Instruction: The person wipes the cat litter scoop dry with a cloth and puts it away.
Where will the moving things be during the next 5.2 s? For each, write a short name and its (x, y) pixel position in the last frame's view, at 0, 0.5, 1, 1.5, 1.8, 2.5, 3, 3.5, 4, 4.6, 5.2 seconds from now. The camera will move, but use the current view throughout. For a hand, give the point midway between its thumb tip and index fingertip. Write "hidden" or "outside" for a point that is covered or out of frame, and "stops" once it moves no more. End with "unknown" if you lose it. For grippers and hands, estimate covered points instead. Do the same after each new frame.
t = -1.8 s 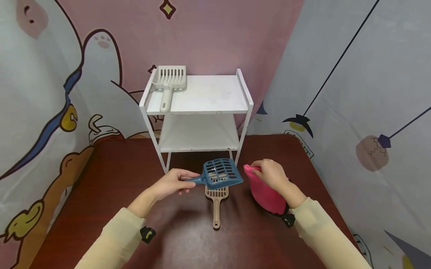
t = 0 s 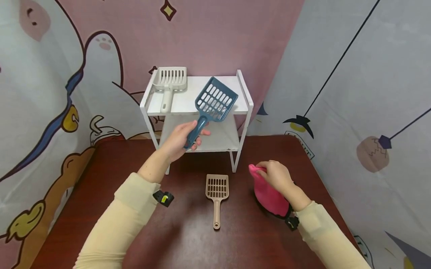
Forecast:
blue cat litter scoop: (213, 105) (210, 102) (208, 100) (207, 96) (206, 93) (205, 90) (202, 88) stops
left hand: (207, 123) (209, 118) (208, 117) (215, 117) (213, 111) (212, 112) (215, 111) (212, 109) (210, 137) (206, 180) (211, 203)

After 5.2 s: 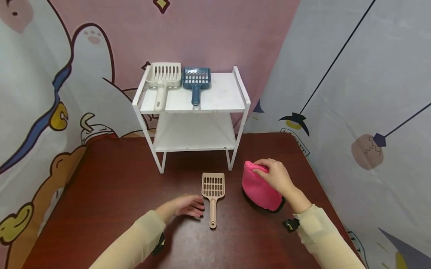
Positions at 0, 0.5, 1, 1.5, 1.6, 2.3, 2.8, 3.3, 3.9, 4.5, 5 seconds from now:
pink cloth: (261, 187) (261, 188) (257, 188) (257, 188) (257, 188) (253, 185) (240, 193) (235, 202) (240, 204) (260, 199) (238, 200)
left hand: (207, 202) (214, 204) (212, 205) (203, 199) (202, 199) (200, 194) (204, 191) (206, 193) (206, 194) (198, 193) (205, 197)
right hand: (258, 169) (257, 170) (256, 169) (256, 169) (255, 168) (252, 165) (226, 175) (215, 191) (222, 198) (245, 185) (221, 181)

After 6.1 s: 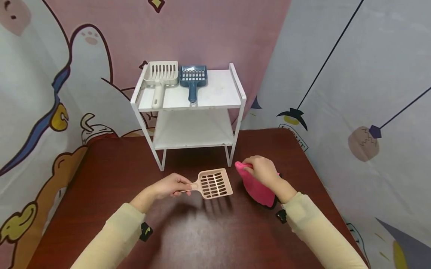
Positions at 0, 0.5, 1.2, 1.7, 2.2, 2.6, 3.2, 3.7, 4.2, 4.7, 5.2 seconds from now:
peach cat litter scoop: (209, 185) (217, 188) (213, 179) (210, 179) (209, 175) (211, 177) (212, 175) (216, 188) (218, 183) (225, 166) (230, 130)
pink cloth: (257, 186) (241, 183) (253, 181) (243, 187) (241, 189) (244, 185) (234, 181) (246, 185) (252, 191) (263, 192) (263, 192)
left hand: (198, 190) (206, 191) (201, 183) (202, 187) (199, 183) (200, 182) (205, 179) (206, 187) (206, 181) (209, 173) (216, 150)
right hand: (247, 168) (224, 174) (247, 162) (226, 171) (233, 172) (236, 166) (221, 172) (237, 165) (243, 168) (260, 169) (259, 169)

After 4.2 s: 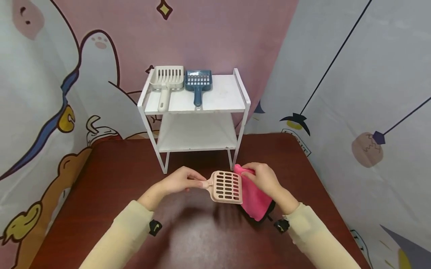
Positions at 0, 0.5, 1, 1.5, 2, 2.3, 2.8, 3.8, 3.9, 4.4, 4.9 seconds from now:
peach cat litter scoop: (222, 186) (229, 169) (234, 133) (231, 104) (225, 90) (223, 90) (223, 86) (227, 83) stops
pink cloth: (255, 195) (266, 196) (266, 196) (267, 195) (269, 196) stops
left hand: (210, 184) (213, 175) (220, 153) (225, 123) (228, 108) (230, 103) (238, 95) (239, 100) (238, 99) (238, 98) (227, 110)
right hand: (247, 172) (263, 172) (262, 173) (263, 173) (265, 173) stops

